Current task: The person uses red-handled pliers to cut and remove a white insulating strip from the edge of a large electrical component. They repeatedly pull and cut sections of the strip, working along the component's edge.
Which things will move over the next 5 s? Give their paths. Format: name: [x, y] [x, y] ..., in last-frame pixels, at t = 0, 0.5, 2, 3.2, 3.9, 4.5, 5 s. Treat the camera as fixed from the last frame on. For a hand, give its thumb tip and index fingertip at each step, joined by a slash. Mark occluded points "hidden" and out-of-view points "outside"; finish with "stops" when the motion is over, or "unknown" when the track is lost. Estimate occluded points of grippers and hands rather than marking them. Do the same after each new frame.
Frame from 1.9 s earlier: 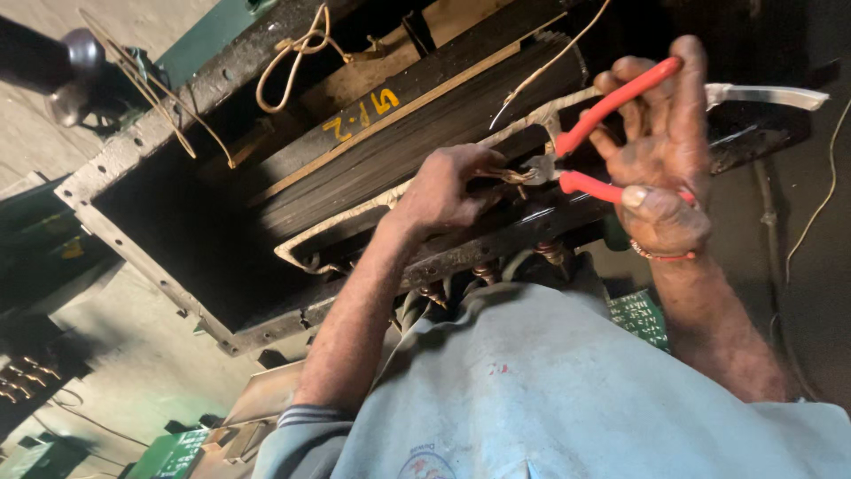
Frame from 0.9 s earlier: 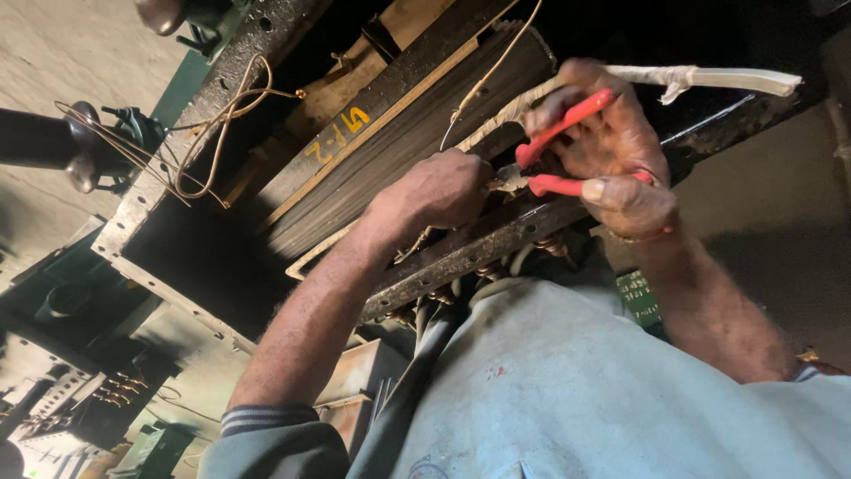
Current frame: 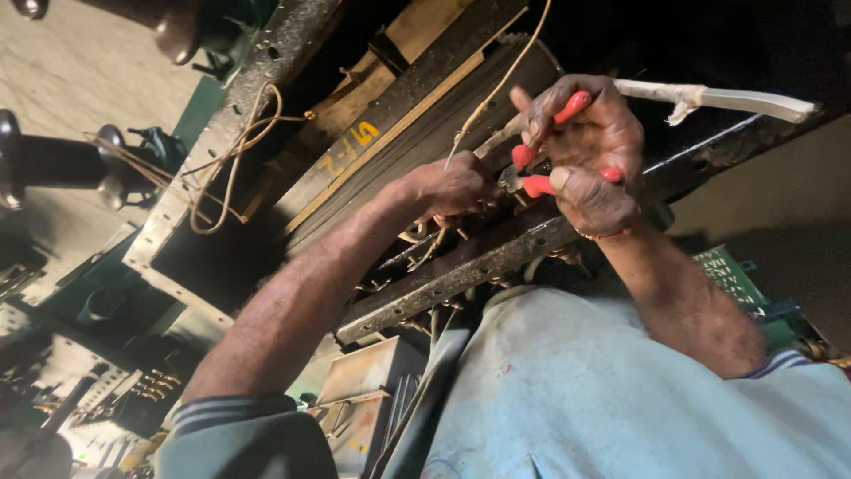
red-handled pliers: [540, 166] [565, 153] [602, 131] [603, 153] [603, 150] [601, 152] [555, 207]
paper-wrapped wire lead: [487, 198] [504, 187] [503, 181] [487, 210] [519, 199] [517, 174] [494, 201]
left hand: [491, 201]/[485, 207] [502, 200]/[500, 188] [485, 210]/[473, 188] [531, 188]/[527, 212] [517, 232]/[520, 230] [521, 213]/[527, 211] [499, 222]/[496, 223]
right hand: [558, 182]/[553, 120] [578, 167]/[569, 102] [609, 159]/[605, 112] [628, 188]/[591, 42] [629, 220]/[611, 48] [619, 236]/[619, 109] [551, 251]/[540, 171]

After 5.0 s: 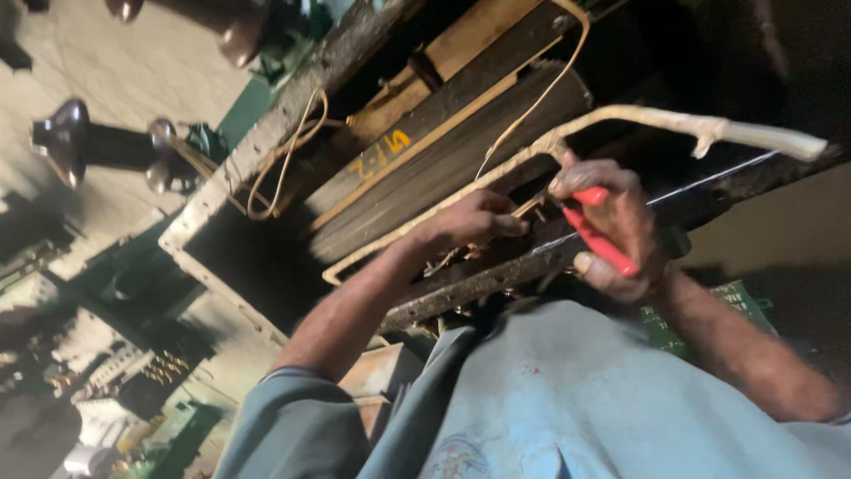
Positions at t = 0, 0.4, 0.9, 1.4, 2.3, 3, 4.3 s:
red-handled pliers: [585, 220] [523, 199] [520, 204] [573, 182] [631, 222] [605, 205] [562, 207]
paper-wrapped wire lead: [523, 210] [488, 219] [486, 231] [518, 214] [513, 209] [498, 206] [530, 201]
left hand: [523, 232]/[518, 234] [470, 235]/[464, 228] [472, 247]/[473, 240] [477, 241]/[473, 232] [478, 238]/[483, 225] [463, 231]/[453, 218] [539, 242]/[536, 228]
right hand: [576, 261]/[575, 184] [529, 231]/[520, 169] [528, 217]/[528, 157] [604, 205]/[611, 119] [671, 221]/[703, 205] [600, 184]/[648, 178] [571, 169]/[606, 193]

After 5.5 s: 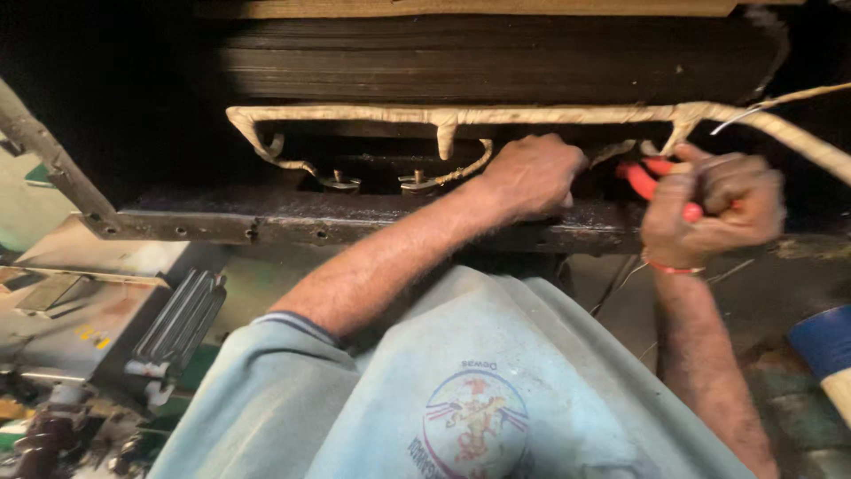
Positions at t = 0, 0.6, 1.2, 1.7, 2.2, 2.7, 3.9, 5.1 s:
red-handled pliers: [652, 180] [656, 134] [693, 247] [694, 280] [698, 314] [695, 295] [696, 273] [706, 266]
paper-wrapped wire lead: [605, 154] [597, 129] [560, 152] [557, 148] [567, 138] [550, 147] [536, 168] [576, 151]
left hand: [558, 197]/[560, 181] [554, 183]/[556, 169] [509, 176]/[503, 162] [507, 176]/[492, 154] [517, 172]/[500, 153] [472, 164]/[465, 148] [475, 177]/[475, 168] [550, 171]/[534, 178]
right hand: [698, 163]/[720, 193] [705, 84]/[730, 123] [747, 253]/[774, 267] [752, 304]/[783, 316] [751, 361]/[780, 360] [743, 350]/[753, 350] [748, 273]/[742, 255] [771, 310]/[763, 289]

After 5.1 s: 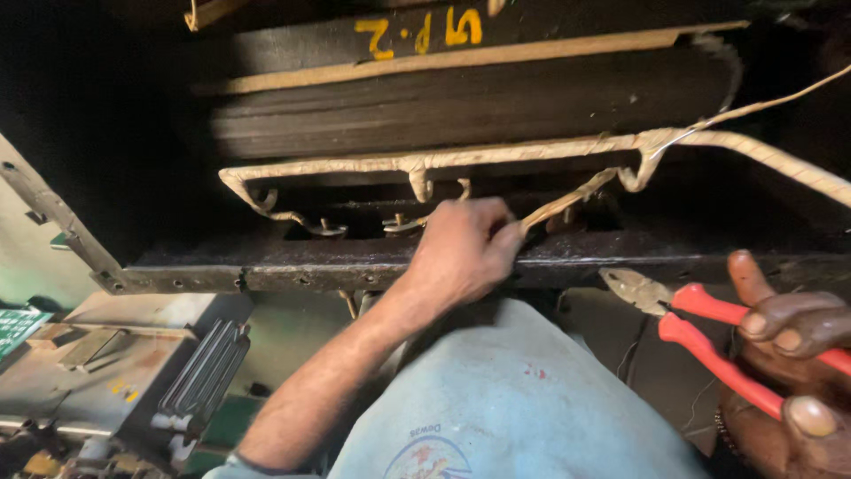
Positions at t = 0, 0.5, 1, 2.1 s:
red-handled pliers: [711, 333] [709, 360] [628, 399] [589, 284]
left hand: [524, 227]/[513, 232] [475, 267]/[470, 227] [515, 348]/[514, 300] [493, 280]/[484, 223]
right hand: [795, 394]/[784, 365] [797, 441]/[830, 361] outside/[773, 386] [609, 343]/[623, 340]

